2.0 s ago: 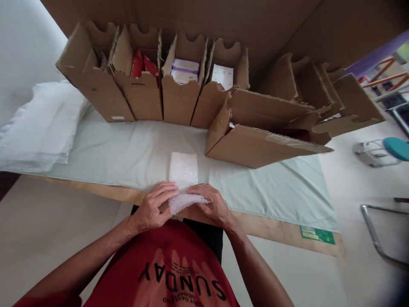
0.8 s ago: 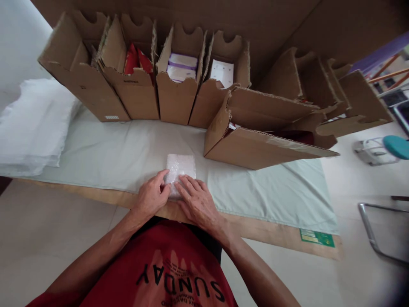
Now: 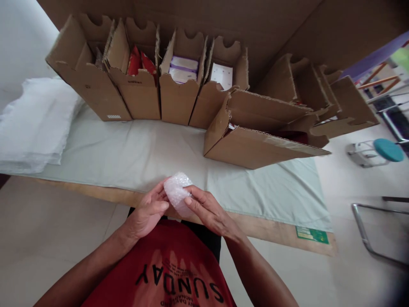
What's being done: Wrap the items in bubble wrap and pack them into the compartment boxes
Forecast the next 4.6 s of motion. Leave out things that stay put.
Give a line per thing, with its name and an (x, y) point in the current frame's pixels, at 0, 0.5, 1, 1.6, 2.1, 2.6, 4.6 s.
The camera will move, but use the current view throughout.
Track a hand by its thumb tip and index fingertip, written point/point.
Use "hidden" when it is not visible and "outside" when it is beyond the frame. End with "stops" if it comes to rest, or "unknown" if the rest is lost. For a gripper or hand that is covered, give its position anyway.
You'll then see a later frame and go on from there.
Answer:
bubble wrap sheet: (179, 194) (191, 195) (226, 162) (265, 124) (256, 130) (296, 140) (278, 140)
cardboard box with red-and-white packet: (256, 134) (256, 134) (256, 134) (270, 134) (268, 137) (269, 135) (260, 139)
left hand: (169, 200)/(173, 179) (184, 192)/(186, 180) (223, 157)/(244, 131) (232, 142)/(259, 132) (228, 148)/(245, 147) (230, 149)/(244, 147) (224, 134)/(218, 115)
right hand: (185, 199)/(175, 196) (198, 204)/(202, 175) unknown

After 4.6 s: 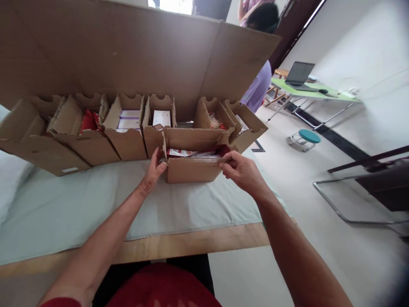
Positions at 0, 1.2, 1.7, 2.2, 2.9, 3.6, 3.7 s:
bubble wrap sheet: (206, 155) hidden (207, 155) (199, 142) (194, 117) stops
cardboard box with red-and-white packet: (194, 158) hidden (203, 165) (195, 151) (192, 133) (189, 122) (189, 122)

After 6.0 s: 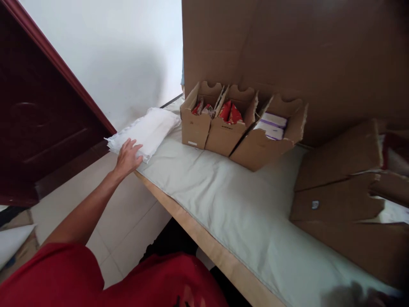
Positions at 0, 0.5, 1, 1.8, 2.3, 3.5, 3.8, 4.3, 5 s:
bubble wrap sheet: (144, 132) (145, 132) (150, 149) (224, 230) (256, 242) (253, 251) (264, 254) (253, 250) (251, 252)
left hand: (140, 155)/(142, 146) (132, 129)/(136, 127) (164, 141)/(164, 142) (200, 189)/(200, 180) (222, 208)/(212, 207) (241, 232)/(227, 227) (233, 226)/(223, 225) (221, 219)/(210, 221) (232, 208)/(229, 206)

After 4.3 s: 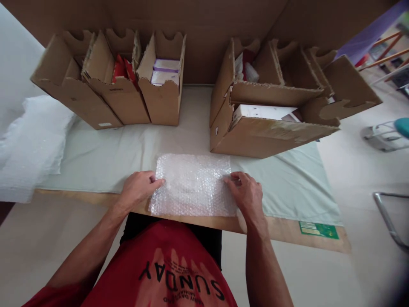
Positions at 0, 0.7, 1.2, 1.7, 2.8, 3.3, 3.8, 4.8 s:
bubble wrap sheet: (193, 185) (192, 187) (194, 187) (190, 185) (189, 180) (186, 180) (196, 186) (195, 181)
left hand: (160, 178)/(152, 186) (165, 164)/(162, 164) (144, 188)/(145, 192) (156, 185)/(153, 185) (193, 196)/(198, 179) (191, 198)/(195, 182) (177, 198)/(195, 188) (183, 205)/(184, 200)
right hand: (229, 177)/(230, 176) (218, 166)/(216, 168) (255, 205)/(258, 208) (226, 198)/(228, 199) (223, 184)/(235, 173) (218, 182)/(222, 186) (209, 217)/(224, 202) (200, 201)/(205, 206)

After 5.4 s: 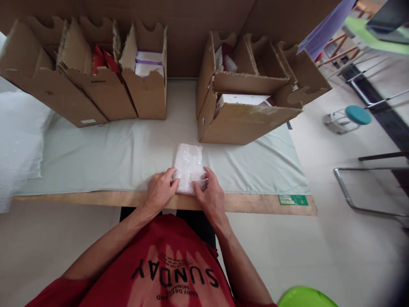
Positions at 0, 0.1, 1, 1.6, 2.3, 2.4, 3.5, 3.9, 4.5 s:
bubble wrap sheet: (189, 169) (190, 170) (187, 177) (185, 176) (194, 196) (195, 194) (251, 89) (222, 93) (215, 96)
left hand: (175, 178)/(177, 170) (176, 179)/(177, 170) (176, 179)/(177, 176) (175, 174)/(175, 160) (182, 199)/(190, 197) (185, 201)/(193, 196) (224, 133)/(236, 125) (223, 134)/(235, 130) (224, 134)/(233, 131)
right hand: (197, 182)/(202, 170) (196, 189)/(200, 174) (192, 181)/(193, 170) (187, 174)/(186, 167) (193, 208)/(197, 175) (198, 201)/(193, 187) (254, 84)/(257, 87) (223, 95)/(224, 99) (217, 93)/(218, 91)

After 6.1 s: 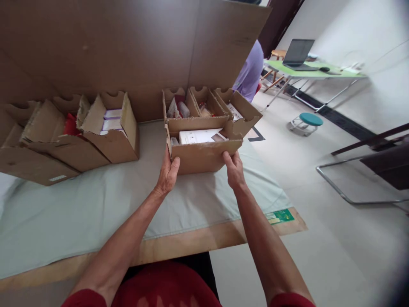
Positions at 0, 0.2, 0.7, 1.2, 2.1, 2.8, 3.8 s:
cardboard box with white carton: (203, 147) (187, 163) (144, 178) (132, 189) (139, 171) (140, 152) (148, 119)
bubble wrap sheet: (174, 141) (156, 157) (106, 169) (97, 184) (140, 195) hidden hidden
left hand: (178, 158)/(177, 142) (152, 178)/(151, 160) (99, 200)/(105, 173) (91, 215)/(91, 189) (141, 209)/(132, 198) (146, 191)/(134, 179) (150, 177)/(145, 161)
right hand: (226, 152)/(223, 146) (215, 173)/(214, 164) (190, 189)/(195, 167) (180, 192)/(182, 171) (166, 167)/(167, 153) (165, 161)/(161, 149) (167, 164)/(165, 161)

